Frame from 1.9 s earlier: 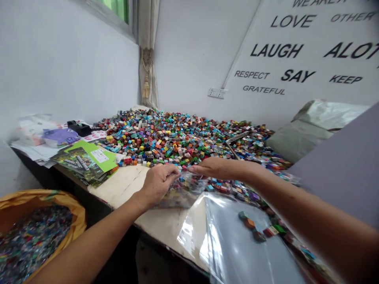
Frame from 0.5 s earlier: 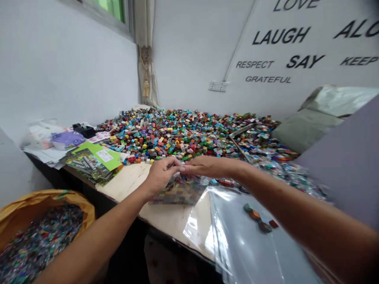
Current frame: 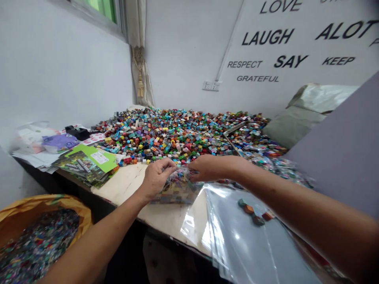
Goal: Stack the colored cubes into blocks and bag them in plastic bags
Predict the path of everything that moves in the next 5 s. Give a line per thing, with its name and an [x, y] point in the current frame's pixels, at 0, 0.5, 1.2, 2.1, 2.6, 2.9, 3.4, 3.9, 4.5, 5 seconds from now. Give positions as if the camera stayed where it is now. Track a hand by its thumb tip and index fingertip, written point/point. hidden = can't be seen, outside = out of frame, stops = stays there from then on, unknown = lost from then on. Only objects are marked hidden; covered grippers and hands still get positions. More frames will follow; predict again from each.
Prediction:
clear plastic bag of stacked cubes: [176, 188] [178, 190] [180, 192] [179, 192] [178, 192] [177, 193] [180, 193] [184, 196] [178, 194] [176, 193]
left hand: [175, 168]/[176, 172] [175, 167]/[176, 172] [191, 174]/[188, 173] [191, 174]/[190, 174] [191, 169]/[189, 177] [191, 170]/[188, 178] [190, 168]/[185, 177] [195, 170]/[190, 178] [174, 186]/[173, 159] [166, 176]/[164, 174]
right hand: [193, 177]/[193, 182] [204, 175]/[198, 154] [195, 169]/[191, 167] [206, 174]/[201, 175] [203, 181]/[195, 180] unknown

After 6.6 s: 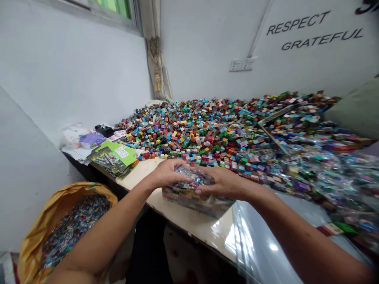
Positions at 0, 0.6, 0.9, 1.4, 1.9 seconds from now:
left hand: [192, 181]/[189, 172] [189, 187]/[190, 172] [187, 169]/[190, 171] [187, 172]/[185, 164] [192, 176]/[194, 176]
right hand: [196, 190]/[187, 172] [196, 188]/[188, 171] [195, 186]/[188, 168] [201, 174]/[202, 180] [201, 173]/[204, 182]

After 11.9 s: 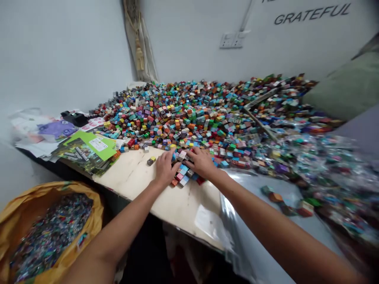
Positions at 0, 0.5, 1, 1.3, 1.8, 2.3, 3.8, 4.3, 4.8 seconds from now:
bunch of colored cubes: [183, 168] [191, 191] [189, 172] [185, 173] [189, 180] [188, 175] [185, 169] [186, 175] [186, 175]
left hand: [179, 161]/[175, 148] [195, 218]/[187, 187] [189, 175]/[188, 164] [185, 170]/[182, 157] [188, 178]/[187, 166] [181, 172]/[179, 159] [179, 166]/[177, 158] [180, 178]/[177, 169] [179, 171]/[178, 163]
right hand: [186, 160]/[185, 150] [198, 198]/[196, 180] [195, 179]/[190, 163] [195, 180]/[188, 167] [197, 187]/[192, 174] [198, 184]/[192, 172] unknown

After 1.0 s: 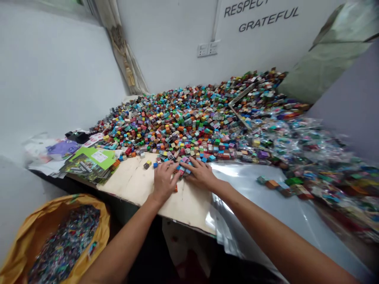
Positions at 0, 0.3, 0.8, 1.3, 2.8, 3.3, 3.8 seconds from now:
left hand: [179, 171]/[178, 162] [177, 169]/[174, 157] [180, 174]/[179, 164] [172, 170]/[170, 159] [171, 166]/[169, 159] [173, 176]/[171, 168] [172, 170]/[171, 163]
right hand: [187, 175]/[181, 162] [187, 176]/[181, 165] [190, 182]/[184, 171] [190, 179]/[183, 169] unknown

